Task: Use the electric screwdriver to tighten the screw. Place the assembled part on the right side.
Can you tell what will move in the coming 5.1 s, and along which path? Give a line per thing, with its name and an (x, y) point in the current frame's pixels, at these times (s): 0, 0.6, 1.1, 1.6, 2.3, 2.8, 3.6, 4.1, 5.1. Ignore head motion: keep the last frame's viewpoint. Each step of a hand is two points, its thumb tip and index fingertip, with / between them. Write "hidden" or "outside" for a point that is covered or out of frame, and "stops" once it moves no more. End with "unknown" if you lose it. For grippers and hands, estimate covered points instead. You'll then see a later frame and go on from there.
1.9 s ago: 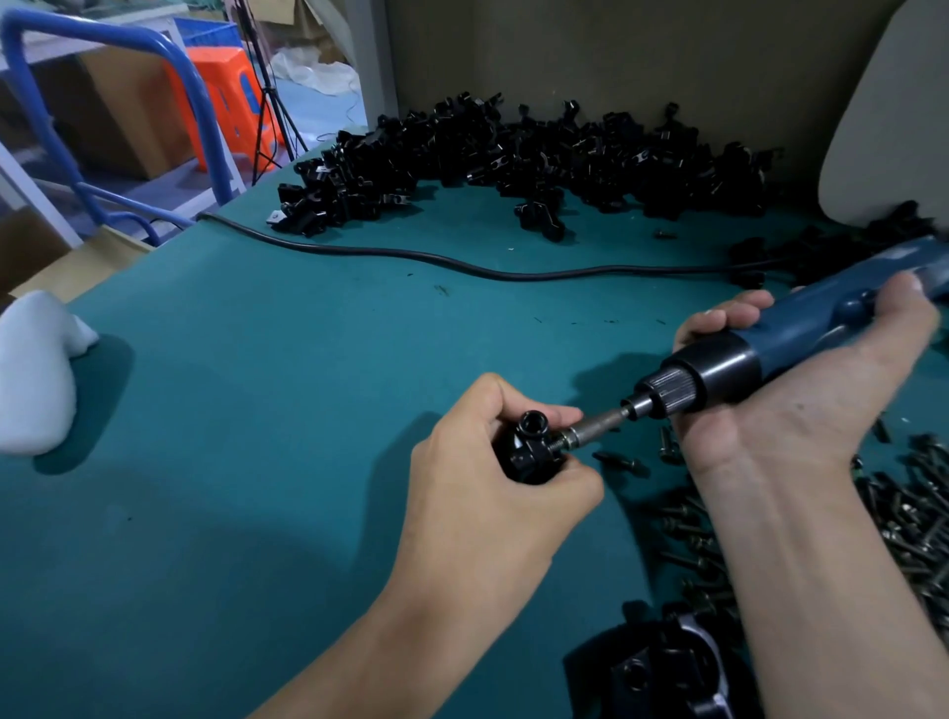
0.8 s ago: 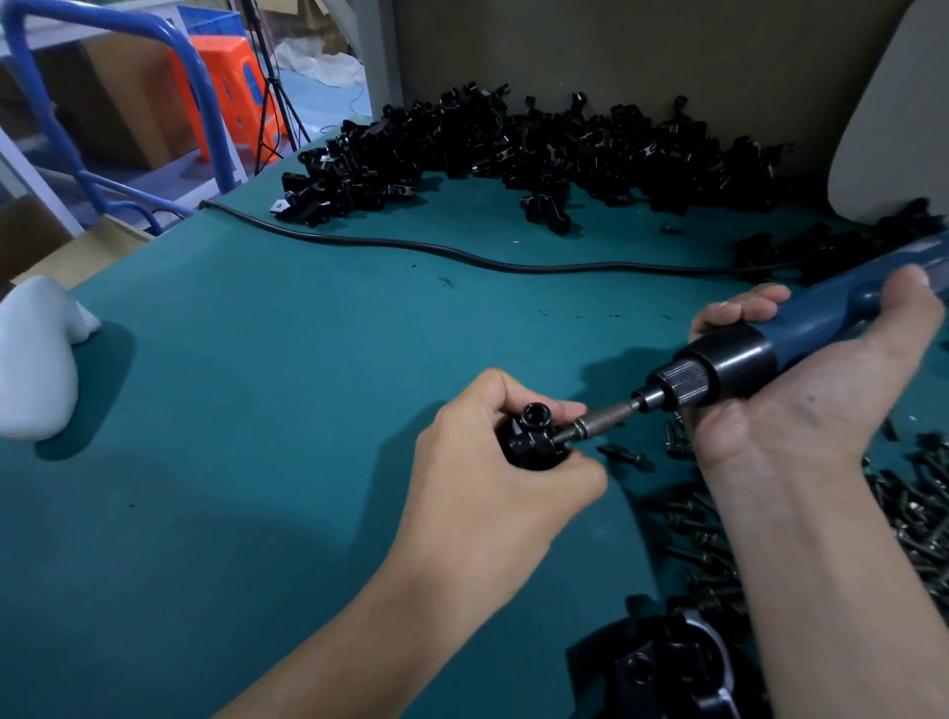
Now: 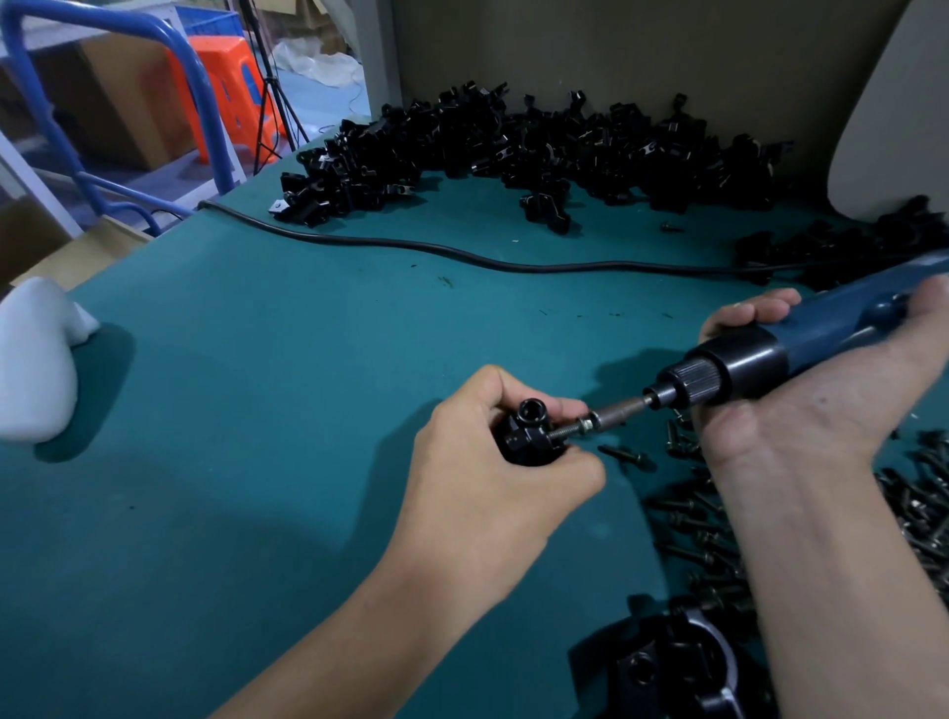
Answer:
blue electric screwdriver: hidden (746, 342) (594, 314) (498, 325) (516, 316) stops
black plastic clamp bracket: hidden (448, 383) (366, 349) (375, 347) (473, 381) (787, 567) (793, 599) (831, 628) (748, 590)
hex-head metal screw: hidden (487, 373) (400, 329) (408, 331) (510, 376) (866, 587) (888, 612) (901, 627) hidden

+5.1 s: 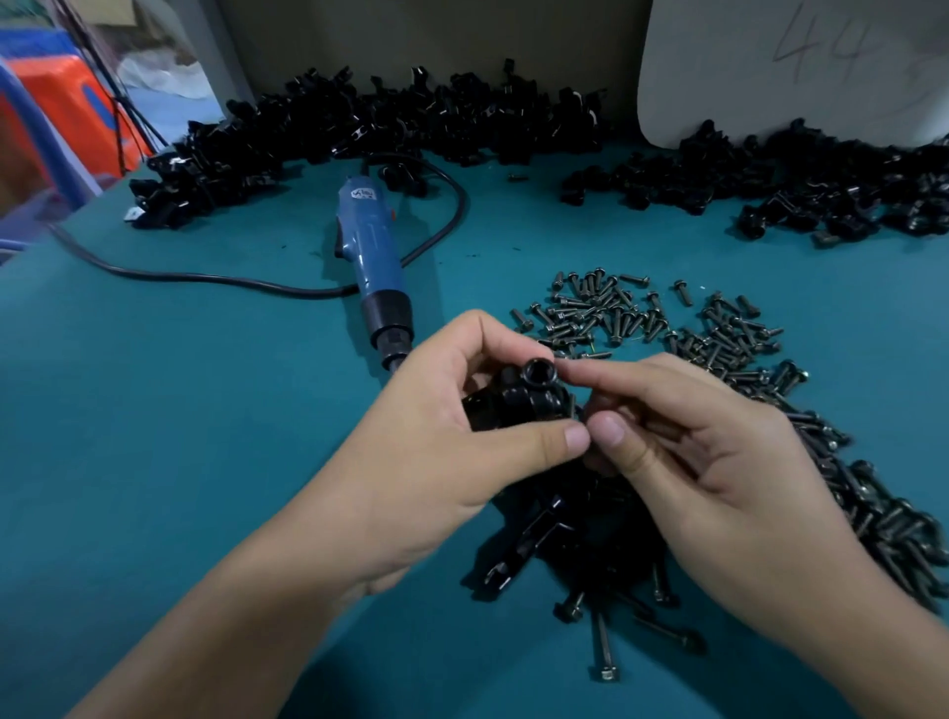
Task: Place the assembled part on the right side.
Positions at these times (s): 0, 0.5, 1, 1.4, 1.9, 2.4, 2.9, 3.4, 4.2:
black plastic clamp bracket: (522, 400) (555, 382) (559, 382) (554, 388) (506, 366) (531, 376) (540, 384) (539, 383) (557, 398)
hex-head metal screw: hidden hidden hidden hidden (602, 359) (602, 386) (604, 389) (606, 391) (619, 409)
left hand: (601, 456)/(551, 378) (590, 411)/(560, 322) (609, 401)/(589, 284) (607, 407)/(586, 304) (563, 369)/(546, 309) (587, 388)/(570, 320) (594, 401)/(587, 332) (601, 400)/(596, 334) (613, 419)/(616, 354)
right hand: (596, 416)/(562, 361) (597, 415)/(573, 363) (607, 401)/(586, 344) (601, 413)/(573, 356) (624, 402)/(624, 367) (618, 403)/(626, 368) (623, 402)/(631, 380) (626, 401)/(623, 385) (667, 368)/(615, 444)

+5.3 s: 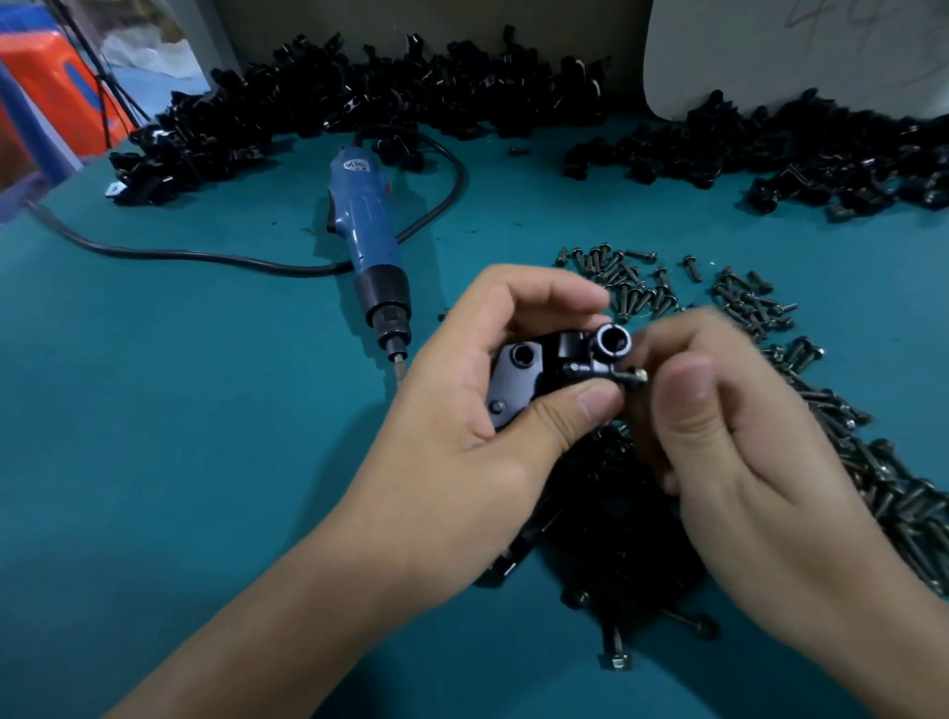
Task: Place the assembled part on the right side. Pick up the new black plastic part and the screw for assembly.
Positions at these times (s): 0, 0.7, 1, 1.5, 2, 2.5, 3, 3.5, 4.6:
blue electric screwdriver: (375, 249) (375, 249) (375, 249) (375, 249) (375, 249) (375, 249) (375, 249) (379, 240) (444, 265)
black plastic clamp bracket: (553, 368) (559, 382) (559, 375) (566, 385) (560, 376) (540, 358) (162, 289) (185, 282) (189, 279)
hex-head metal screw: (629, 377) (618, 390) (624, 381) (626, 384) (628, 386) (620, 365) (176, 250) (201, 244) (213, 243)
left hand: (618, 393)/(613, 307) (617, 407)/(622, 327) (612, 399)/(623, 329) (619, 413)/(637, 341) (608, 398)/(623, 331) (590, 374)/(606, 310) (177, 266)/(134, 249) (202, 263)/(155, 238) (209, 263)/(167, 236)
right hand: (658, 359)/(623, 407) (629, 376)/(631, 395) (623, 372)/(634, 419) (653, 352)/(660, 443) (655, 358)/(645, 445) (683, 336)/(636, 421) (315, 238)/(400, 200) (322, 219)/(361, 227) (463, 133)/(393, 212)

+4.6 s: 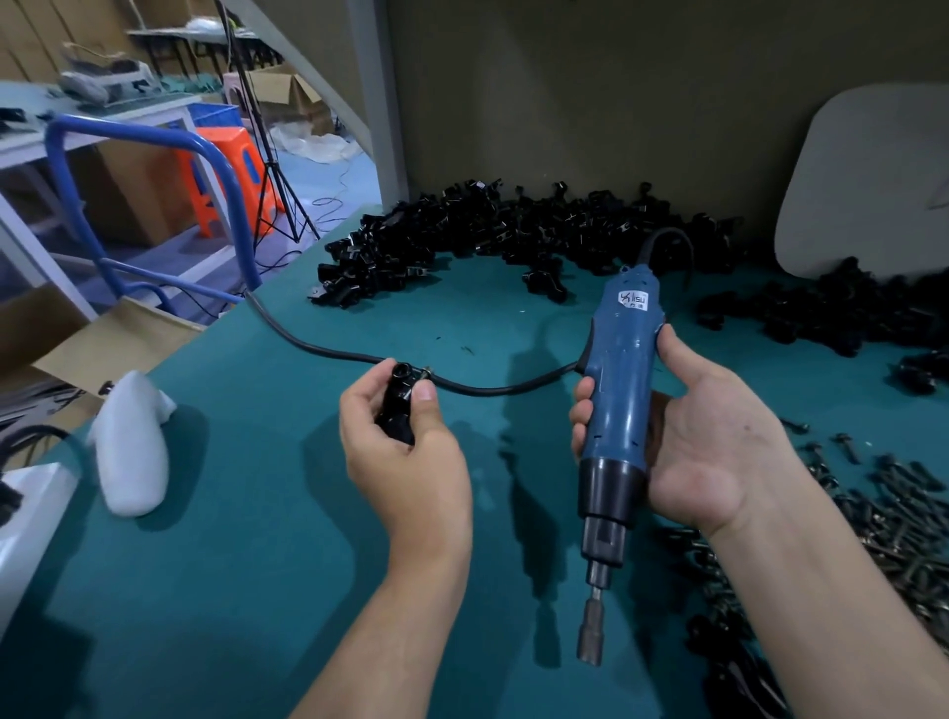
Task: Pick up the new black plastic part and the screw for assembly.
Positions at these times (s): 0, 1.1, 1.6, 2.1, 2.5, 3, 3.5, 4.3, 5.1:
blue electric screwdriver: (617, 422) (639, 413) (746, 389) hidden hidden hidden hidden hidden hidden
black plastic clamp bracket: (399, 402) (417, 398) (516, 408) hidden hidden hidden hidden hidden hidden
hex-head metal screw: (423, 374) (445, 373) (538, 386) hidden hidden hidden hidden hidden hidden
left hand: (415, 389)/(392, 366) (434, 384)/(415, 357) (525, 399)/(526, 380) unknown
right hand: (653, 316)/(577, 369) (634, 317)/(608, 355) (779, 269)/(734, 326) unknown

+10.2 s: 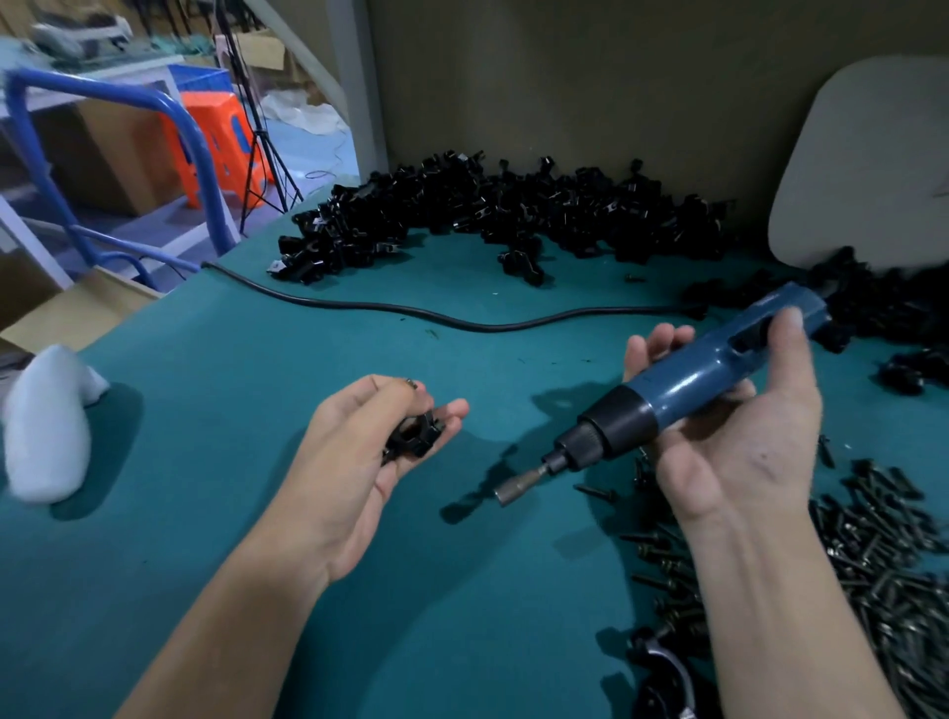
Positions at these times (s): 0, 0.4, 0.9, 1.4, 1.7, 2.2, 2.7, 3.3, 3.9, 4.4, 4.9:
blue electric screwdriver: hidden (659, 406) (633, 396) (668, 418) (667, 424) (669, 424) (674, 418) (668, 415) (715, 389) hidden hidden
hex-head metal screw: hidden (416, 385) (420, 389) (424, 390) (426, 392) (431, 395) (433, 398) (438, 400) (457, 417) hidden hidden

